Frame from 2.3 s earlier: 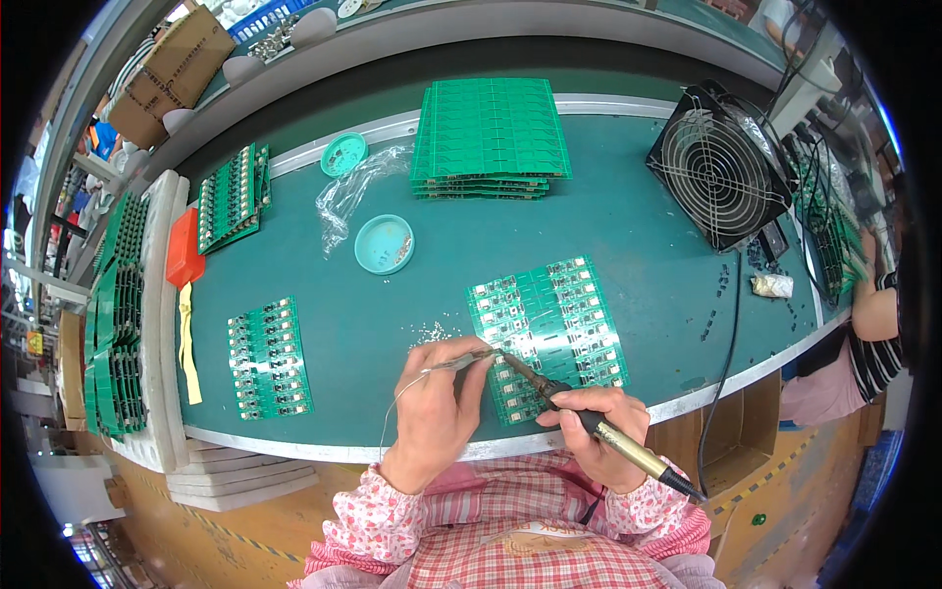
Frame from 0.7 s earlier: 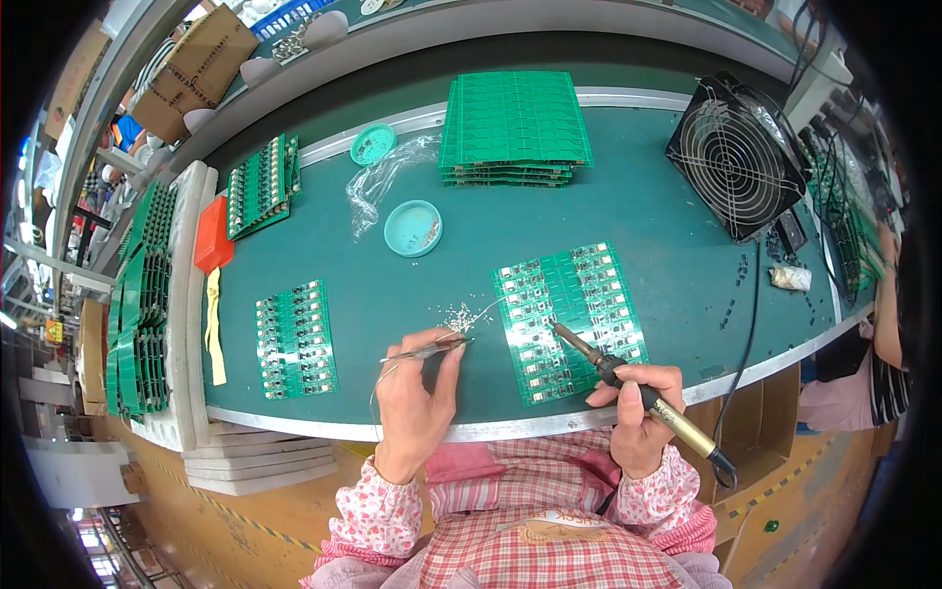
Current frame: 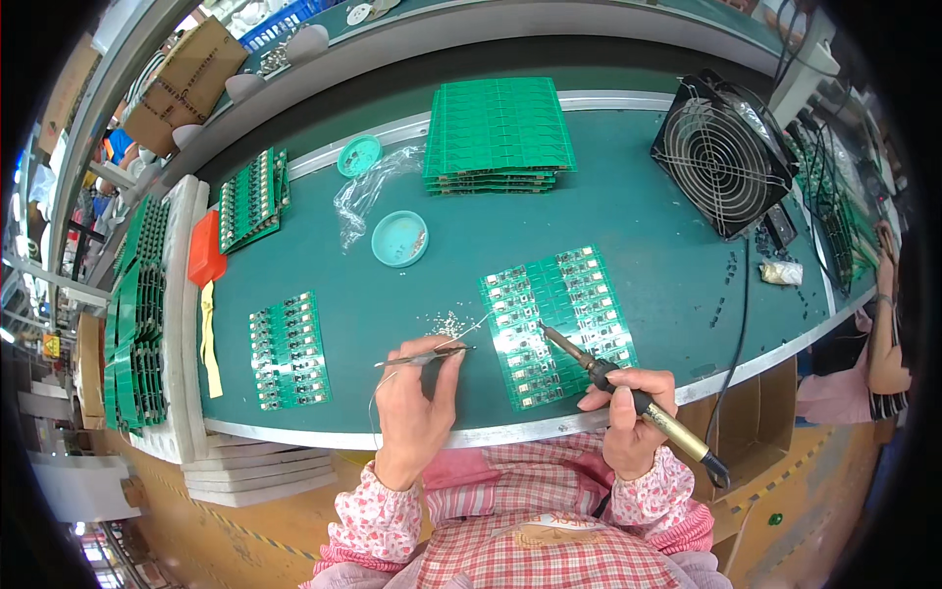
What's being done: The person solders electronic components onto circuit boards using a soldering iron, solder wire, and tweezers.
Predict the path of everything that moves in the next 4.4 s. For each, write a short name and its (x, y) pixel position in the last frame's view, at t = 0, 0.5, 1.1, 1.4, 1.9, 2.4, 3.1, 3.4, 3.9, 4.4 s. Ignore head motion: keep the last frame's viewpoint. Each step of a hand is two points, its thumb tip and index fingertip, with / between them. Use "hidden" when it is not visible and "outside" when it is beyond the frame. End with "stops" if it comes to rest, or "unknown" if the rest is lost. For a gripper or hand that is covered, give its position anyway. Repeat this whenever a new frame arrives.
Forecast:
soldering iron with gold and black handle: (636, 401) (634, 402) (644, 401) (654, 405) (651, 403) (621, 404) (619, 403) (615, 408) (605, 420) (587, 434)
metal tweezers: (424, 356) (464, 365) (470, 366) (470, 365) (470, 363) (475, 364) stops
thin solder wire: (403, 362) (431, 373) (432, 378) (434, 376) stops
left hand: (452, 357)/(444, 343) (488, 364)/(486, 350) (493, 363)/(493, 352) stops
right hand: (609, 390)/(613, 377) (604, 393)/(611, 378) (633, 403)/(638, 380) (650, 420)/(654, 390) (642, 416)/(645, 389) (588, 394)/(591, 383) (570, 404)/(581, 388) (572, 404)/(580, 387) (566, 408)/(577, 391) (551, 414)/(563, 399)

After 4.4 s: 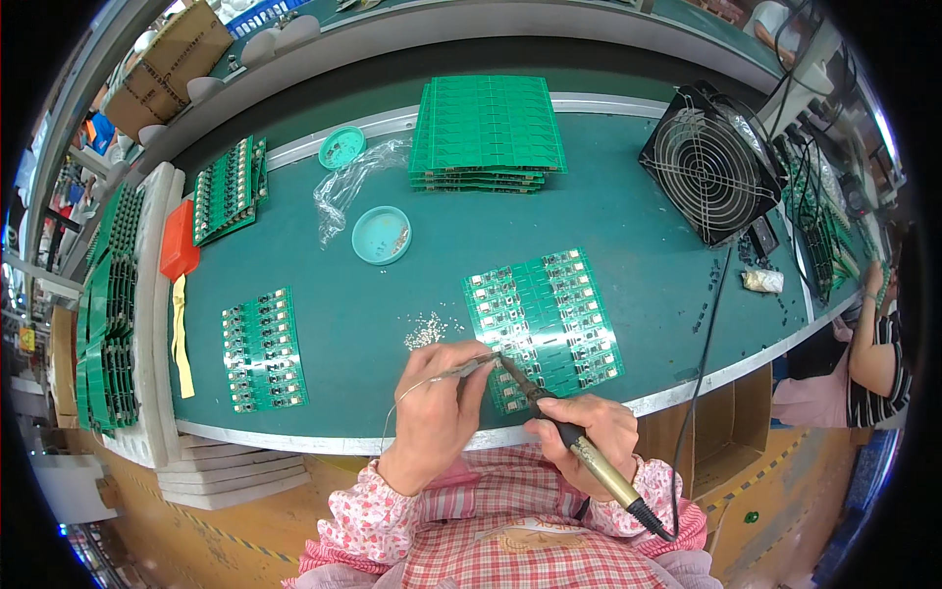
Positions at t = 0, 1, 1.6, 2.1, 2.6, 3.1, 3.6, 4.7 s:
soldering iron with gold and black handle: (574, 439) (621, 406) (626, 409) (619, 409) stops
metal tweezers: (462, 368) (449, 365) (406, 362) (407, 368) (439, 369) (401, 356) (412, 339) (411, 340)
thin solder wire: (421, 381) (413, 375) (385, 368) (386, 374) (402, 380) (380, 366) (385, 353) (385, 354)
left hand: (483, 369)/(482, 359) (475, 368)/(472, 355) (436, 363)/(430, 349) (438, 366)/(433, 352) (465, 370)/(462, 354) (431, 356)/(425, 341) (439, 344)/(434, 332) (439, 344)/(436, 331)
right hand: (537, 418)/(549, 404) (596, 400)/(599, 389) (606, 402)/(608, 388) (598, 404)/(597, 392) (586, 401)/(583, 392) (587, 402)/(584, 394) (596, 402)/(591, 393) (598, 405)/(595, 395)

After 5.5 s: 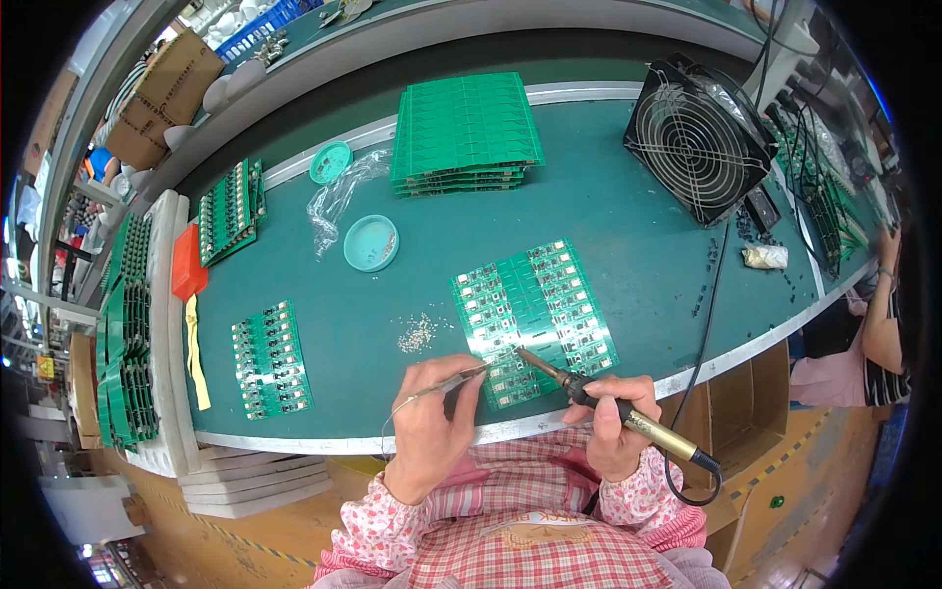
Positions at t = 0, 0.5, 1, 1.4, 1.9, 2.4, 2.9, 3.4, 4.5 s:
soldering iron with gold and black handle: (618, 408) (624, 412) (633, 418) (630, 417) (603, 409) (590, 428) (620, 402) (560, 352) (578, 365)
metal tweezers: (449, 383) (450, 382) (452, 379) (452, 379) (454, 379) (457, 380) (459, 373) (393, 359) (392, 372)
thin solder wire: (415, 395) (416, 394) (417, 392) (418, 392) (418, 393) (419, 393) (422, 389) (375, 367) (373, 382)
green circuit board panel with components: (533, 322) (533, 322) (533, 322) (533, 322) (533, 322) (533, 322) (533, 322) (524, 318) (530, 303)
left hand: (473, 379)/(471, 365) (474, 377)/(470, 365) (476, 378)/(474, 364) (475, 376)/(474, 365) (477, 376)/(473, 365) (479, 377)/(475, 365) (482, 374)/(478, 364) (426, 357)/(416, 345) (424, 369)/(415, 355)
right hand: (593, 399)/(591, 388) (603, 406)/(601, 393) (627, 437)/(626, 400) (620, 426)/(614, 400) (567, 403)/(569, 392) (551, 422)/(555, 411) (596, 397)/(599, 377) (524, 376)/(541, 324) (541, 386)/(554, 347)

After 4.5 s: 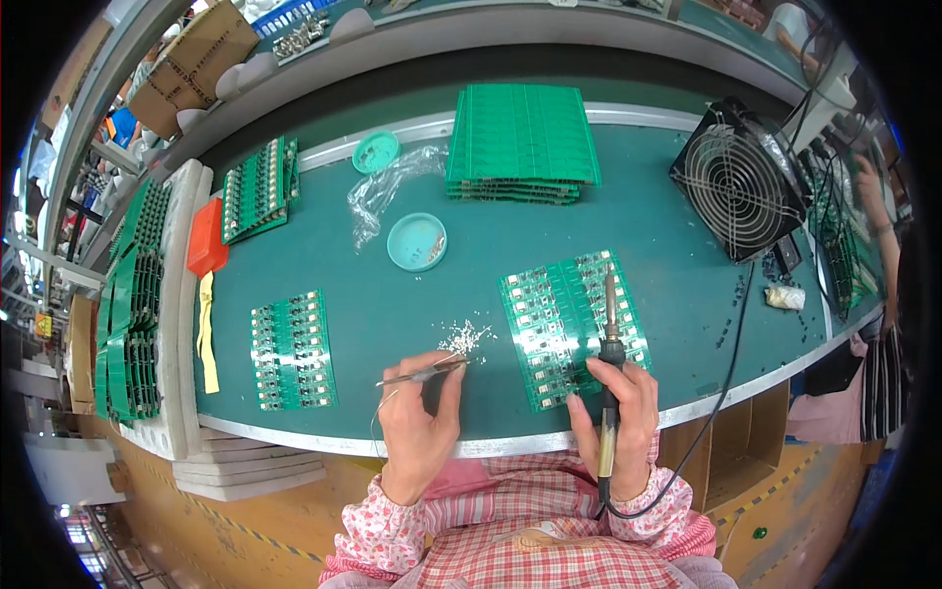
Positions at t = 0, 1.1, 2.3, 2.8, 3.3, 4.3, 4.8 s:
soldering iron with gold and black handle: (611, 383) (624, 390) (612, 368) (650, 415) (654, 426) (629, 417) (619, 436)
metal tweezers: (424, 374) (425, 368) (487, 370) (490, 370) (488, 372) (496, 374) (497, 374)
thin solder wire: (403, 383) (403, 376) (453, 380) (454, 382) stops
left hand: (457, 373)/(450, 359) (455, 366)/(451, 355) (511, 374)/(510, 362) stops
right hand: (571, 400)/(592, 364) (581, 401)/(609, 365) (583, 386)/(601, 342) (612, 415)/(634, 392) (636, 438)/(646, 410) (596, 405)/(602, 397) (582, 424)/(588, 415)

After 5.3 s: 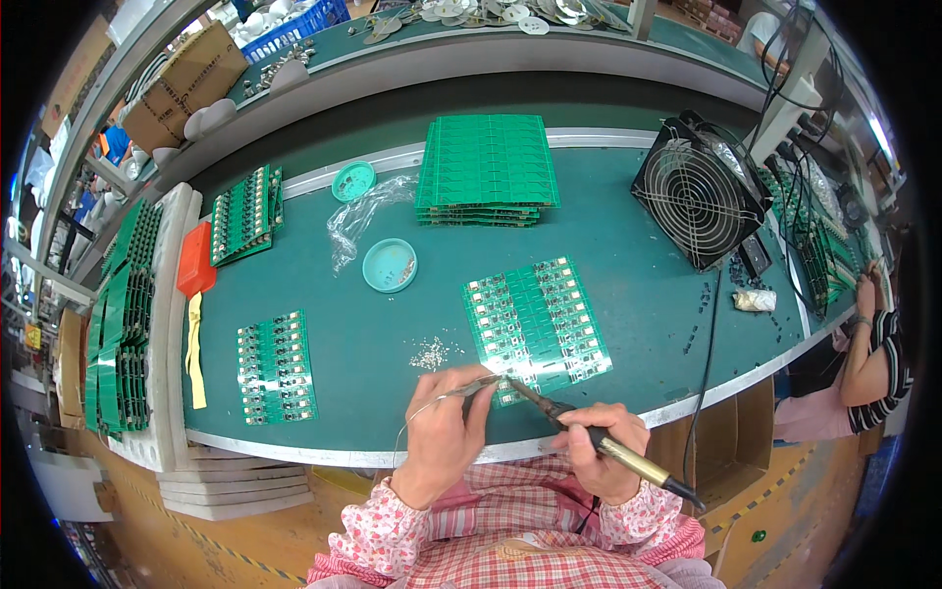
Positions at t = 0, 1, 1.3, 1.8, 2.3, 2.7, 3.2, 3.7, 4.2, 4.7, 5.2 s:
soldering iron with gold and black handle: (598, 437) (588, 396) (585, 396) (585, 397) (584, 399) (595, 417) (600, 425) (604, 427) (620, 448) (618, 451) (602, 443)
metal tweezers: (468, 389) (405, 378) (399, 380) (402, 381) (403, 382) (417, 392) (453, 398) (456, 401) (458, 401) stops
thin solder wire: (430, 402) (384, 388) (381, 391) (381, 391) (382, 391) (397, 398) (423, 407) (424, 412) stops
left hand: (487, 390)/(485, 380) (435, 380)/(429, 369) (430, 382)/(423, 373) (430, 382)/(424, 373) (432, 381)/(427, 373) (448, 391)/(443, 378) (479, 399)/(475, 387) (480, 401)/(479, 388) (481, 401)/(480, 387) stops
right hand: (563, 425)/(568, 416) (567, 400)/(566, 380) (566, 405)/(566, 384) (565, 407)/(564, 385) (564, 407)/(563, 388) (569, 407)/(579, 396) (569, 412)/(581, 401) (571, 418)/(586, 405) (599, 457)/(604, 436) (598, 461)/(600, 442) (570, 433)/(573, 427)

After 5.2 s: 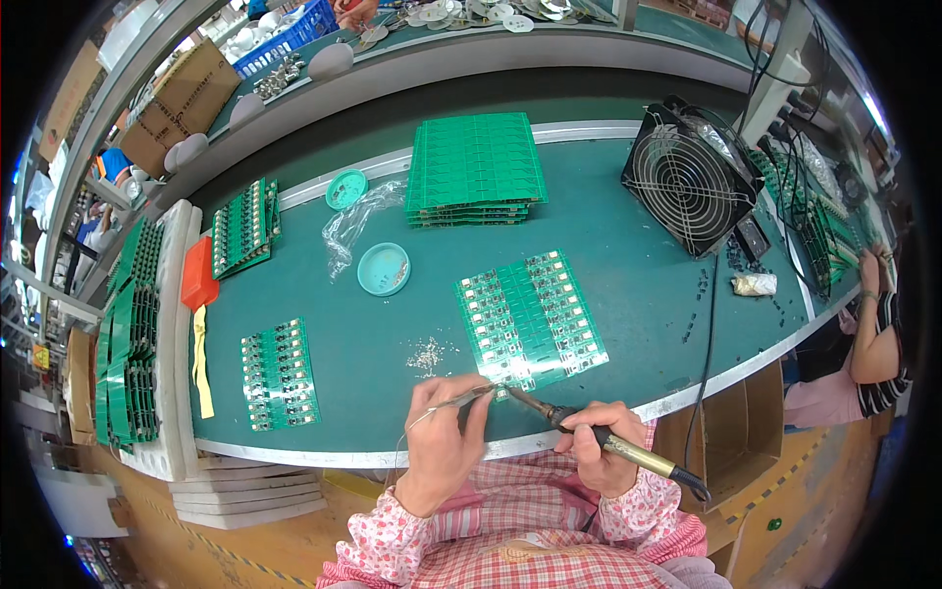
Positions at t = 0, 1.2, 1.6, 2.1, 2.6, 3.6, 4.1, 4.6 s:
soldering iron with gold and black handle: (601, 436) (565, 392) (558, 379) (568, 392) (568, 395) (594, 410) (598, 417) (597, 421)
metal tweezers: (462, 398) (461, 400) (413, 385) (406, 362) (406, 363) (415, 387) (453, 406) (459, 406)
thin solder wire: (428, 412) (427, 413) (395, 395) (387, 374) (386, 376) (396, 396) (423, 417) (427, 420)
left hand: (485, 398)/(481, 386) (485, 399)/(483, 387) (445, 386)/(438, 375) (435, 364)/(428, 352) (435, 364)/(429, 353) (444, 383)/(436, 371) (482, 406)/(476, 392) (482, 405)/(481, 390)
right hand: (568, 427)/(571, 421) (544, 408)/(542, 378) (542, 396)/(537, 361) (548, 398)/(545, 374) (548, 400)/(545, 376) (563, 402)/(571, 386) stops

